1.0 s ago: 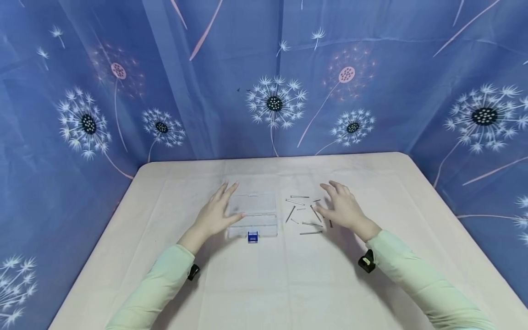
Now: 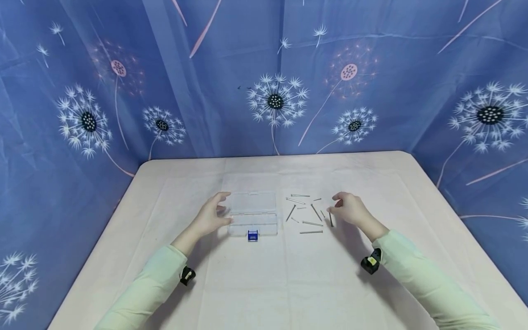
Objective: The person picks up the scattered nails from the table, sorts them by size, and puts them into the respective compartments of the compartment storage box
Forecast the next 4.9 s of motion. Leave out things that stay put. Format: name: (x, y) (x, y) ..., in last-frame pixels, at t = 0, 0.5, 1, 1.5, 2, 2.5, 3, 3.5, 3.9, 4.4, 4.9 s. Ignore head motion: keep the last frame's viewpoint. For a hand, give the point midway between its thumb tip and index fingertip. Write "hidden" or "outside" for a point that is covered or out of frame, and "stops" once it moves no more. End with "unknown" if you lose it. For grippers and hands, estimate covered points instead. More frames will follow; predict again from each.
long metal nail: (331, 218) (331, 218) (331, 215) (332, 215) (329, 216) (332, 211) (329, 209) (310, 202) (295, 201) (276, 205) (265, 210)
left hand: (233, 207) (231, 212) (232, 218) stops
right hand: (334, 204) (335, 219) (337, 220) (338, 223) (337, 222) (337, 219) (338, 213) (318, 204) (304, 206) (285, 207) (275, 210)

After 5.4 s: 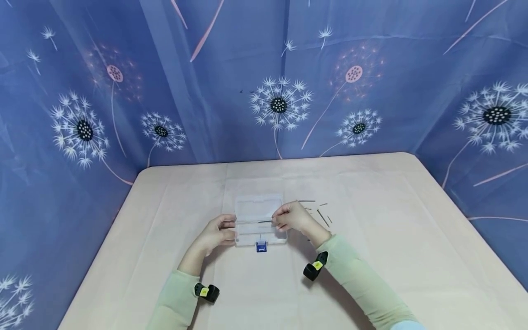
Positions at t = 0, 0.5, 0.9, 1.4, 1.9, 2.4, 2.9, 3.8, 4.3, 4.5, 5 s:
long metal nail: (317, 238) (317, 238) (317, 238) (317, 238) (317, 238) (317, 238) (317, 238) (318, 238) (320, 231) (320, 231) (304, 222)
right hand: (276, 220) (275, 219) (280, 217) (296, 221) (311, 228) (324, 235) (330, 238) (330, 239) (334, 230) (333, 229) (317, 225)

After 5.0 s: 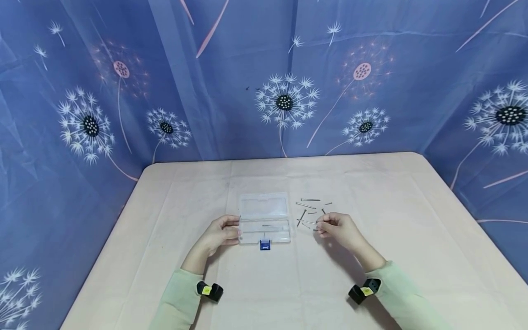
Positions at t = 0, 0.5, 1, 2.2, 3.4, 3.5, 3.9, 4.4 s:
long metal nail: (309, 222) (291, 220) (282, 219) (272, 228) stops
right hand: (322, 225) (304, 222) (294, 219) (282, 220) (322, 205) (324, 207) (331, 214) (332, 221)

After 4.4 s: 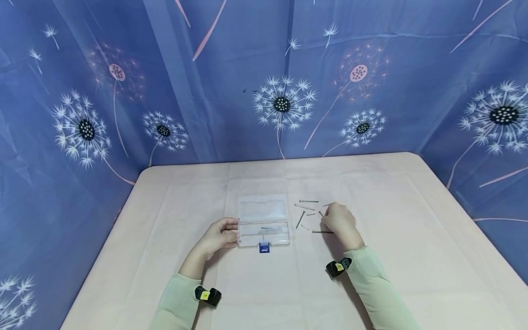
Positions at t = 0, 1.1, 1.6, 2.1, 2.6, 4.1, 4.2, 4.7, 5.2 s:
long metal nail: (323, 215) (321, 211) (311, 211) (303, 212) (285, 214) (270, 228) (270, 228) (270, 228) hidden
right hand: (330, 222) (326, 216) (316, 213) (309, 215) (293, 216) (279, 216) (282, 214) (300, 204) (310, 205)

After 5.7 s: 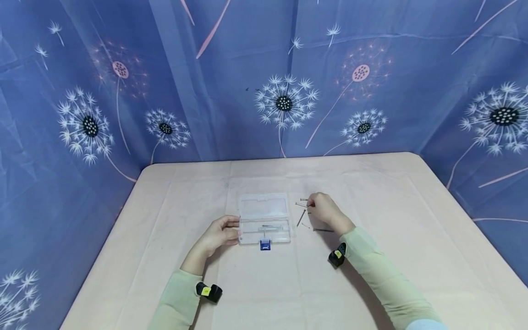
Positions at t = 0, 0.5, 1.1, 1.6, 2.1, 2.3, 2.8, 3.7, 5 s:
long metal nail: (304, 205) (304, 207) (305, 201) (299, 201) (292, 205) (288, 206) (279, 211) (270, 219) (272, 224)
right hand: (312, 208) (312, 209) (312, 207) (307, 205) (300, 209) (296, 210) (289, 213) (279, 218) (306, 215)

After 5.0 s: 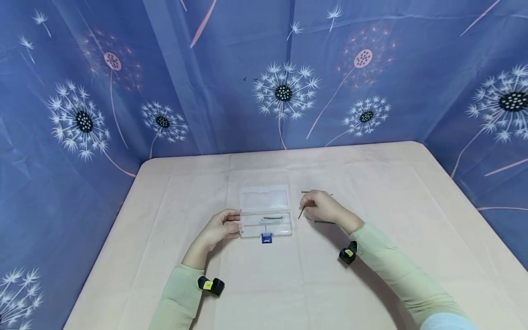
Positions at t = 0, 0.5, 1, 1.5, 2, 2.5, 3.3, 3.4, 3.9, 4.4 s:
long metal nail: (302, 212) (305, 212) (305, 211) (301, 209) (298, 200) (292, 197) (276, 205) (275, 206) (273, 214) (270, 218)
right hand: (307, 208) (310, 207) (310, 208) (310, 204) (308, 201) (304, 199) (289, 207) (288, 208) (285, 213) (285, 213)

